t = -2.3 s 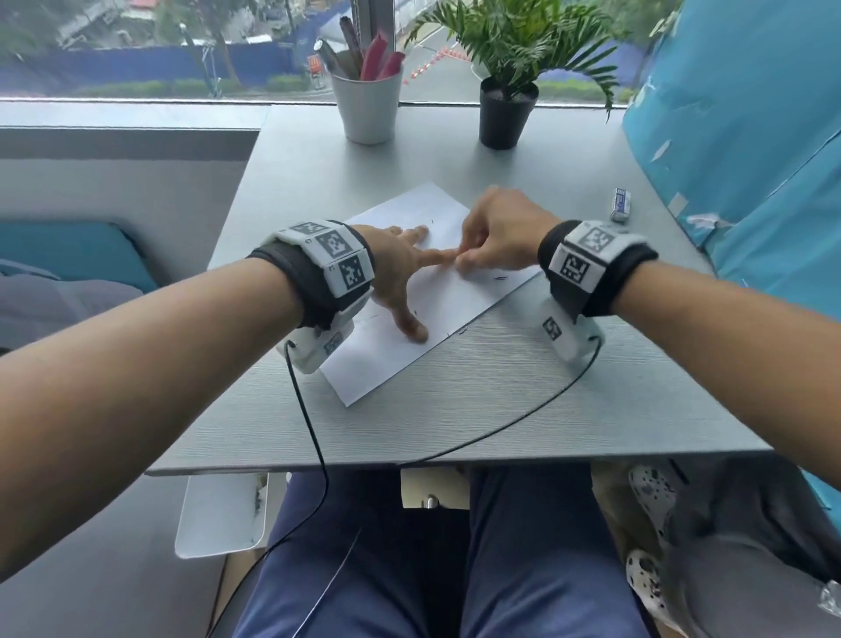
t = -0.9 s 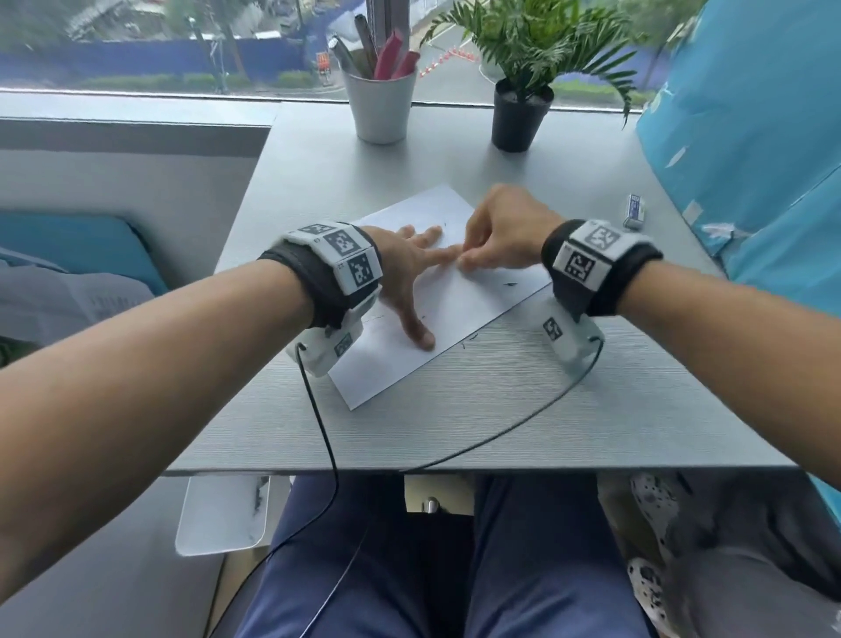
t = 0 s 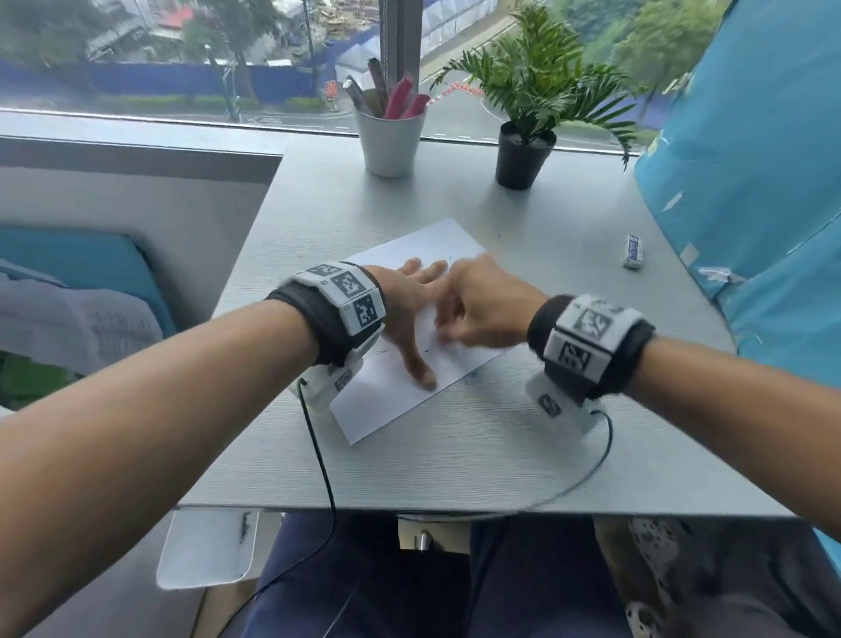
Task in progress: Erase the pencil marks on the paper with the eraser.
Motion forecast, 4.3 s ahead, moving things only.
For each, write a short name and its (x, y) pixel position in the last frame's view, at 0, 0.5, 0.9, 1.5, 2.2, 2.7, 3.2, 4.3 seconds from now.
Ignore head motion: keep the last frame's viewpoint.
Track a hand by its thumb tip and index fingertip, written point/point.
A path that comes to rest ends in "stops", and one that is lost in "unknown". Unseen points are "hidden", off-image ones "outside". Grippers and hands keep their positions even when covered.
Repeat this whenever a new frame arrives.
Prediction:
left hand: (434, 390)/(458, 284) (434, 390)/(460, 292) (433, 390)/(459, 286) (430, 372)/(444, 283) (434, 377)/(451, 324) (440, 356)/(436, 273) (441, 359)/(432, 268) (451, 365)/(437, 269)
right hand: (444, 336)/(444, 337) (439, 349)/(442, 345) (444, 332)/(451, 327) (495, 301)/(495, 298) (488, 303)/(493, 297) (472, 299)/(471, 296) (451, 298)/(449, 293) (459, 280)/(459, 277)

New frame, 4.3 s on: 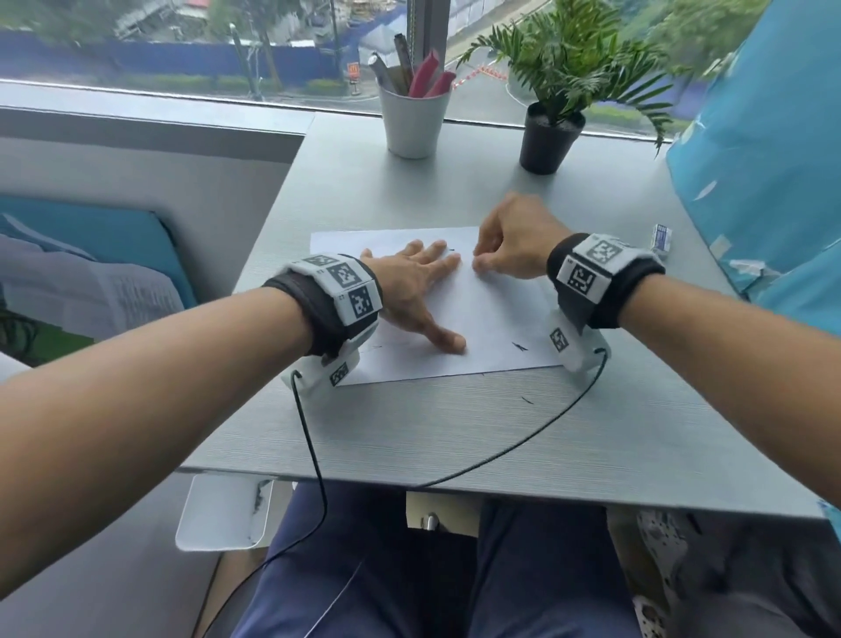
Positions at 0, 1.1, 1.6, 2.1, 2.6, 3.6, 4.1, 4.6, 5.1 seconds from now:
white sheet of paper: (438, 303) (433, 299) (428, 298) (430, 298) (457, 305) (471, 302) stops
left hand: (466, 348)/(456, 252) (472, 351)/(457, 251) (472, 353)/(461, 258) (470, 355)/(456, 248) (413, 301)/(422, 271) (425, 331)/(443, 273) (425, 331)/(451, 244) (424, 336)/(441, 265) (422, 344)/(460, 254)
right hand: (478, 263)/(478, 260) (456, 280)/(462, 282) (448, 312)/(448, 315) (464, 288)/(467, 286) (481, 252)/(480, 249) (427, 310)/(431, 306) (460, 258)/(465, 253) (434, 294)/(438, 293) (456, 280)/(462, 276)

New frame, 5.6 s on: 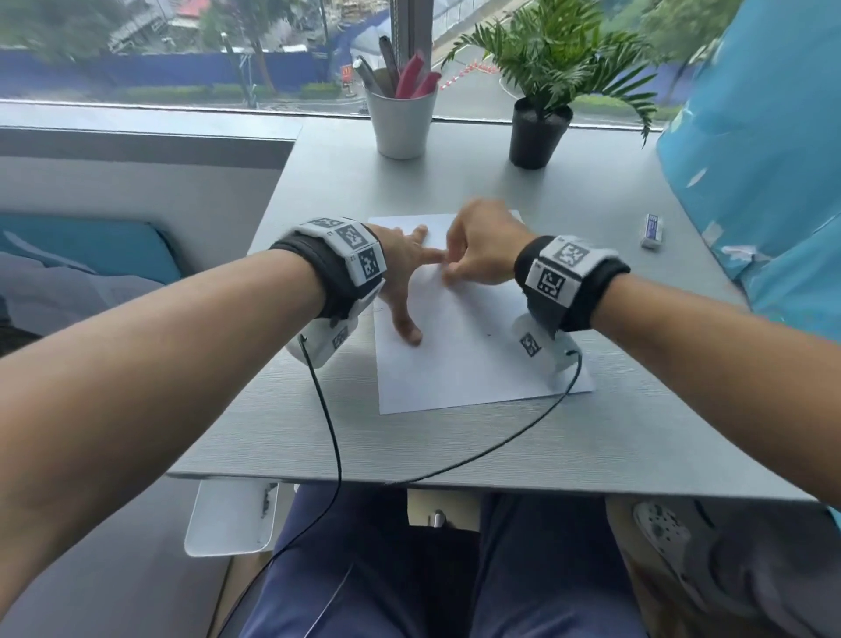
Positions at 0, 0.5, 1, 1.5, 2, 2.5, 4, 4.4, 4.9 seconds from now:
right hand: (448, 275)/(452, 273) (439, 313)/(445, 310) (464, 266)/(468, 261) (436, 329)/(441, 326) (460, 282)/(467, 277) (454, 297)/(458, 294) (447, 316)/(455, 315) (451, 320)/(457, 320) (443, 350)/(448, 350)

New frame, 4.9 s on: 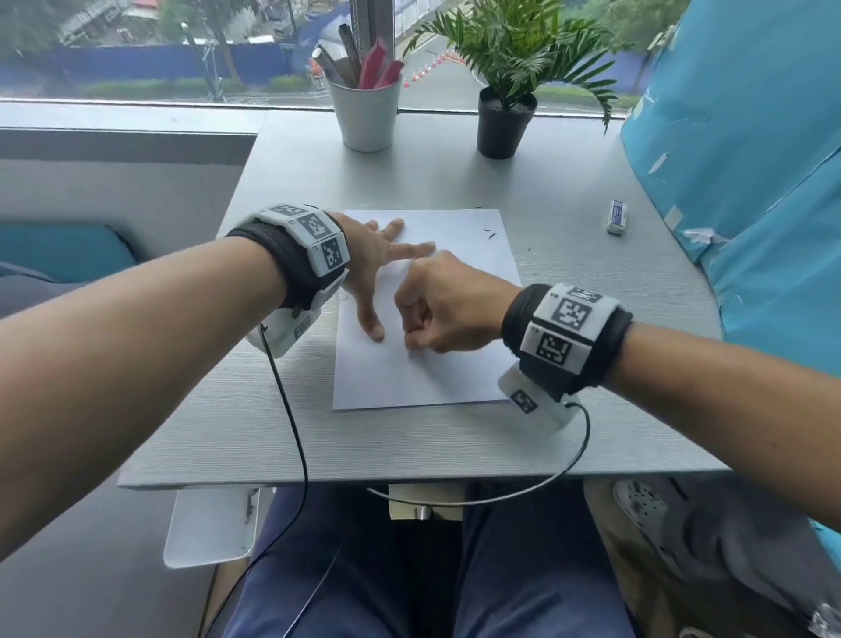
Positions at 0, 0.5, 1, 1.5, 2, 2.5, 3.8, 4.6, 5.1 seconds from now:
left hand: (376, 344)/(428, 241) (362, 308)/(412, 244) (383, 377)/(405, 259) (383, 379)/(408, 271) (384, 383)/(415, 286) (377, 382)/(421, 263) (378, 384)/(416, 263) (377, 381)/(422, 253) (411, 342)/(398, 279)
right hand: (414, 343)/(419, 343) (470, 294)/(479, 287) (413, 288)/(415, 284) (395, 314)/(399, 312) (400, 351)/(404, 347) (423, 280)/(430, 279) (414, 347)/(423, 343) (421, 339)/(429, 338) (465, 280)/(465, 277)

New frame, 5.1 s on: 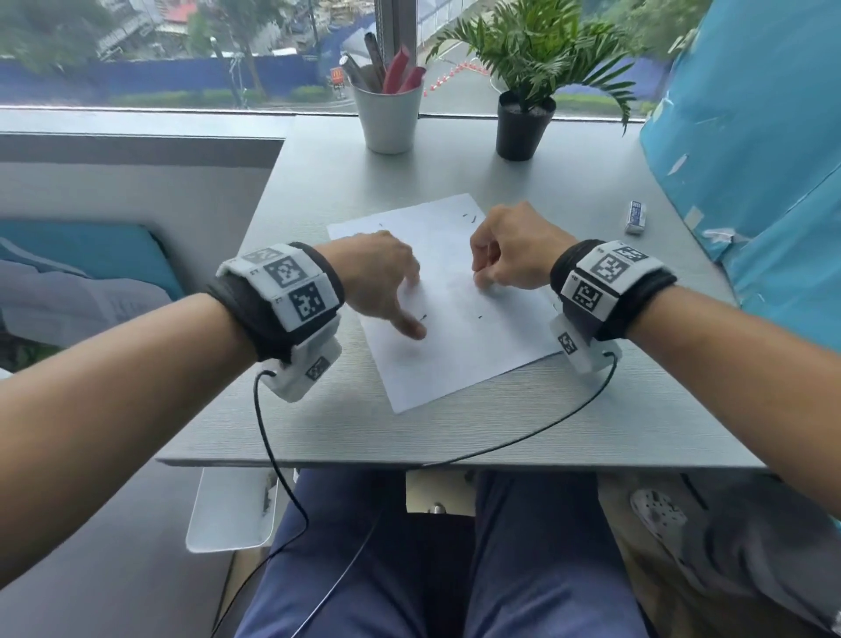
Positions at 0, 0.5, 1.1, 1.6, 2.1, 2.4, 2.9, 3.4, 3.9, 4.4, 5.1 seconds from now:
left hand: (430, 335)/(418, 275) (449, 332)/(452, 244) (448, 331)/(441, 233) (448, 332)/(461, 241) (449, 340)/(460, 244) (451, 340)/(460, 243) (452, 350)/(476, 249) (449, 351)/(465, 249) (449, 352)/(472, 247) (444, 353)/(476, 252) (442, 354)/(477, 252)
right hand: (484, 277)/(484, 273) (452, 260)/(449, 261) (453, 255)/(456, 255) (460, 267)/(465, 264) (453, 290)/(453, 290) (454, 292)/(455, 293) (478, 265)/(482, 261) (461, 304)/(464, 302) (480, 269)/(484, 266) (472, 296)/(477, 294) (479, 287)/(483, 282)

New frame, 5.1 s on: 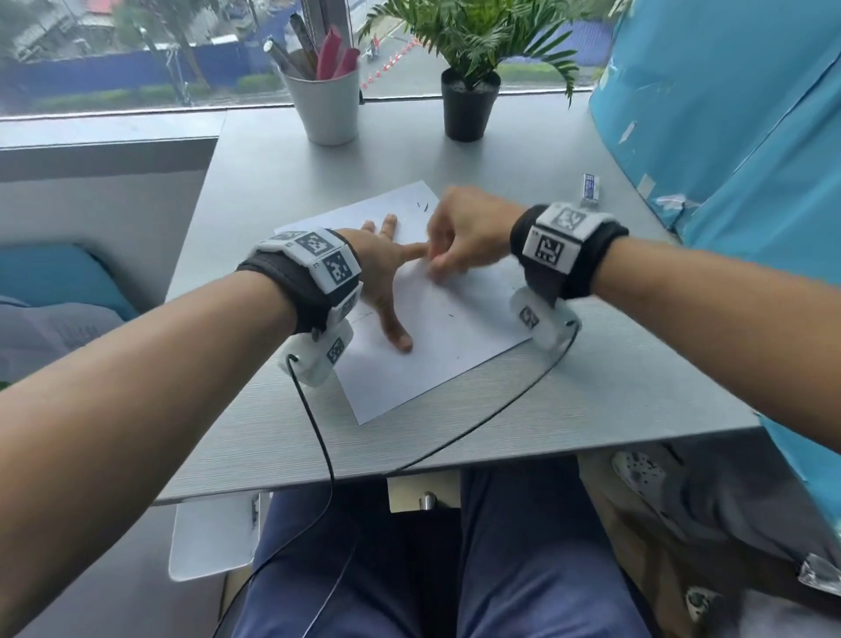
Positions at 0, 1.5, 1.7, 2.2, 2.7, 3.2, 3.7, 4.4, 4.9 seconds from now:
white sheet of paper: (407, 291) (407, 295) (406, 295) (387, 292) (396, 279) stops
small white eraser piece: hidden hidden hidden (462, 294) (381, 293) (384, 278) hidden hidden hidden
left hand: (406, 353)/(434, 242) (404, 358)/(434, 243) (402, 359)/(438, 242) (348, 349)/(407, 240) (403, 382)/(375, 274) (401, 381)/(373, 261) (402, 384)/(379, 267) (401, 386)/(385, 266) (398, 387)/(387, 264)
right hand: (438, 279)/(441, 274) (430, 299)/(438, 296) (437, 281)/(445, 276) (464, 294)/(472, 291) (393, 298)/(392, 292) (390, 280)/(392, 279) (380, 331)/(381, 326) (387, 332)/(386, 329) (400, 285)/(402, 286)

